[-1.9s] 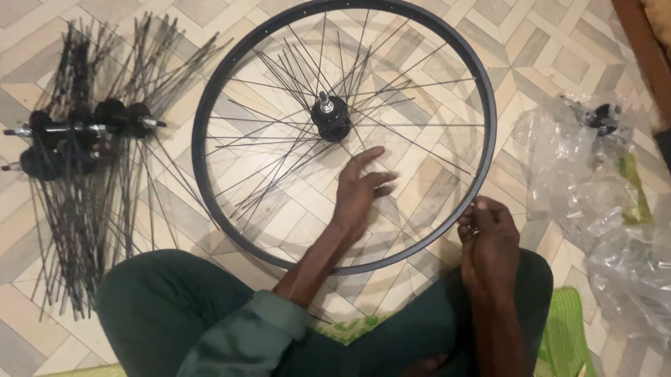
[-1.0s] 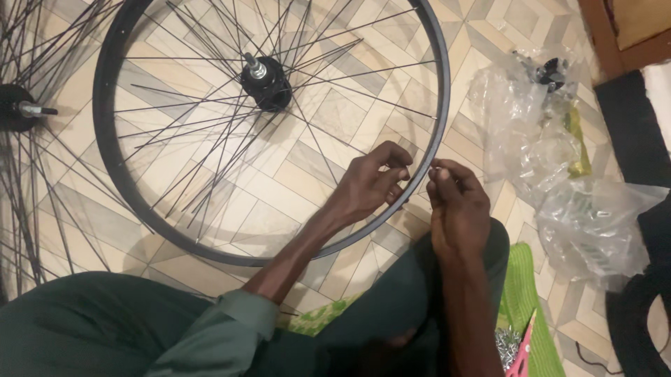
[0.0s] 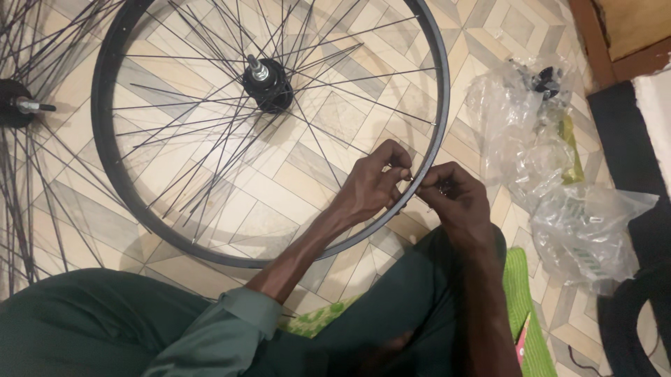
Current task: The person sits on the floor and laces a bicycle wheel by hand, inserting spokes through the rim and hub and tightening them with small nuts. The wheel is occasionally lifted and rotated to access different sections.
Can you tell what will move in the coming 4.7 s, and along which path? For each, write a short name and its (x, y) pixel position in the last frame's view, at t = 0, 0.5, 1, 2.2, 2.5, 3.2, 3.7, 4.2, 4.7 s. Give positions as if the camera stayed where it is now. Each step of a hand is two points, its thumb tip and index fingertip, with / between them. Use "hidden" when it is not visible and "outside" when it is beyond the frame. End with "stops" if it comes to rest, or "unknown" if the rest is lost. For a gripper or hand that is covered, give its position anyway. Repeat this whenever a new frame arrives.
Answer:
handful of small silver spoke nuts: (442, 188) hidden hidden (417, 195) hidden hidden hidden hidden hidden
left hand: (401, 170)/(404, 166) (414, 168)/(418, 146) (419, 172)/(418, 141) (409, 169)/(415, 135) (375, 139)/(352, 108) (389, 163)/(386, 168) (394, 158)/(391, 162) stops
right hand: (419, 187)/(426, 181) (419, 184)/(422, 176) (416, 189)/(417, 180) (424, 191)/(423, 183) (399, 212)/(395, 213) (420, 200)/(419, 190) (415, 192)/(419, 187) (415, 194)/(419, 191) (417, 193)/(424, 185)

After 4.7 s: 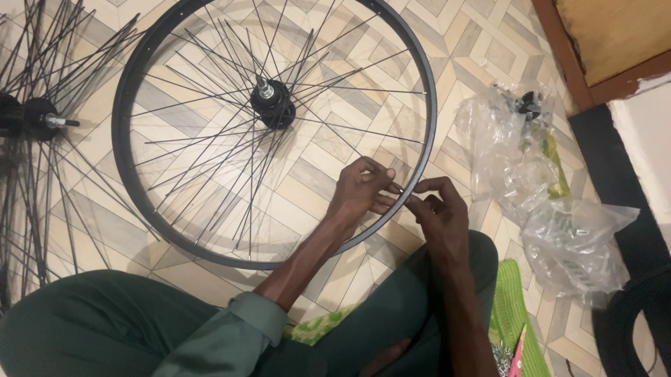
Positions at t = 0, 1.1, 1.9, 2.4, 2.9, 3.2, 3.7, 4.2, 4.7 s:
left hand: (391, 170)/(386, 174) (401, 189)/(392, 190) (408, 187)/(395, 186) (403, 188)/(395, 187) (401, 185)/(393, 187) (401, 184)/(394, 186) (377, 152)/(357, 139) (257, 139)/(237, 116) (321, 158)/(288, 126)
right hand: (410, 202)/(417, 195) (404, 206)/(406, 198) (401, 204)/(404, 200) (425, 215)/(433, 214) (417, 213)/(425, 216) (398, 203)/(405, 203) (413, 211)/(411, 218) (394, 231)/(388, 224) (397, 221)/(386, 222)

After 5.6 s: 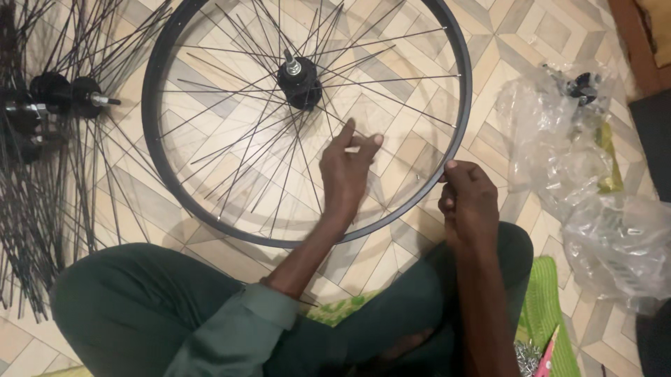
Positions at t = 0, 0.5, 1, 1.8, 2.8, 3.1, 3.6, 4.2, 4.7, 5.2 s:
handful of small silver spoke nuts: hidden hidden hidden hidden hidden hidden hidden hidden (456, 219) (455, 206)
left hand: (379, 140)/(357, 125) (405, 154)/(401, 145) (432, 169)/(437, 161) (427, 162)/(431, 158) (432, 166)/(436, 148) (433, 167)/(437, 143) (430, 171)/(438, 141) (429, 205)/(424, 171) (429, 167)/(430, 159) (425, 165)/(430, 159)
right hand: (452, 165)/(448, 171) (450, 170)/(449, 165) (452, 178)/(452, 170) (443, 185)/(447, 179) (440, 187)/(442, 179) (437, 186)/(440, 177) (436, 189)/(437, 182) (455, 161)/(459, 156) (462, 195)/(459, 187) (450, 184)/(447, 175)

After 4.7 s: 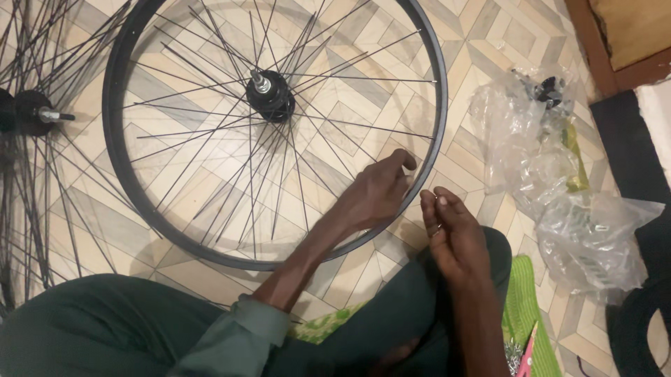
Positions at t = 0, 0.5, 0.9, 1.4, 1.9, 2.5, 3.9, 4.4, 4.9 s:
handful of small silver spoke nuts: (437, 226) (436, 213) (435, 202) (427, 213) (419, 225) (424, 192) (442, 198) hidden hidden
left hand: (409, 177)/(409, 169) (405, 176)/(409, 169) (403, 175)/(410, 167) (403, 174)/(409, 167) (402, 174)/(408, 169) (406, 173)/(411, 170) (401, 176)/(407, 169) (415, 184)/(415, 156) (407, 178)/(420, 151)
right hand: (442, 202)/(438, 194) (430, 192)/(427, 183) (416, 197)/(422, 187) (435, 198)/(431, 189) (395, 221)/(403, 205) (432, 192)/(431, 184) (418, 193)/(427, 185) (411, 196)/(414, 188) (410, 199)/(414, 190)

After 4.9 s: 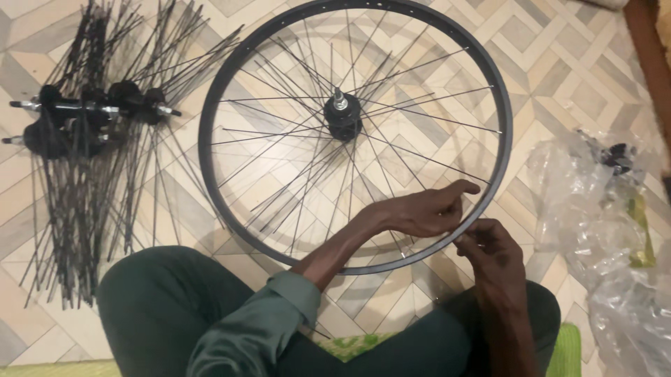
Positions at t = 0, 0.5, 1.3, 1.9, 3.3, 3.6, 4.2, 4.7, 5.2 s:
black bicycle wheel with hub and spokes: (349, 127) (351, 126) (352, 125) (353, 127) (366, 126) stops
handful of small silver spoke nuts: hidden hidden hidden (456, 255) (472, 255) (474, 251) (480, 245) (484, 244) (490, 242)
left hand: (460, 216)/(475, 192) (462, 217)/(475, 188) (464, 216)/(476, 190) (250, 98)/(242, 81) (227, 131)/(217, 136) (219, 133)/(200, 133) (221, 114)/(226, 106) (226, 113)/(227, 106) (233, 76)/(235, 72)
right hand: (458, 237)/(464, 230) (462, 240)/(467, 230) (460, 238)/(464, 230) (466, 225)/(460, 222) (473, 228)/(473, 225) (477, 224)/(476, 223) (483, 219)/(482, 215) (491, 215)/(488, 212) (494, 215)/(493, 212)

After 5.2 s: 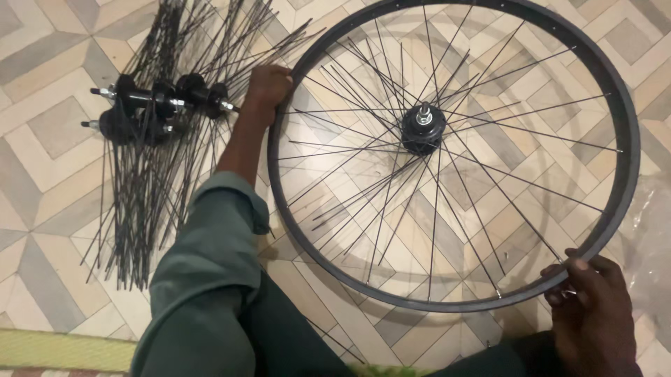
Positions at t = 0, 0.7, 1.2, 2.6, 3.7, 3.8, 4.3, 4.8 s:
black bicycle wheel with hub and spokes: (438, 140) (442, 140) (441, 139) (435, 143) (425, 136) (424, 136) (433, 140) (557, 146)
handful of small silver spoke nuts: (567, 293) (572, 287) (575, 281) hidden hidden hidden hidden (524, 262)
left hand: (296, 73)/(298, 68) (300, 70)/(302, 71) (294, 75)/(291, 71) (360, 59)/(373, 31) (563, 255)/(581, 223) (560, 253)/(578, 222) (569, 276)/(569, 258) outside
right hand: (578, 264)/(575, 258) (587, 261)/(584, 256) (591, 256)/(585, 247) (569, 266)/(576, 255) (502, 256)/(508, 255) (497, 250)/(509, 246) (501, 238)/(514, 223) (546, 243)/(536, 233)

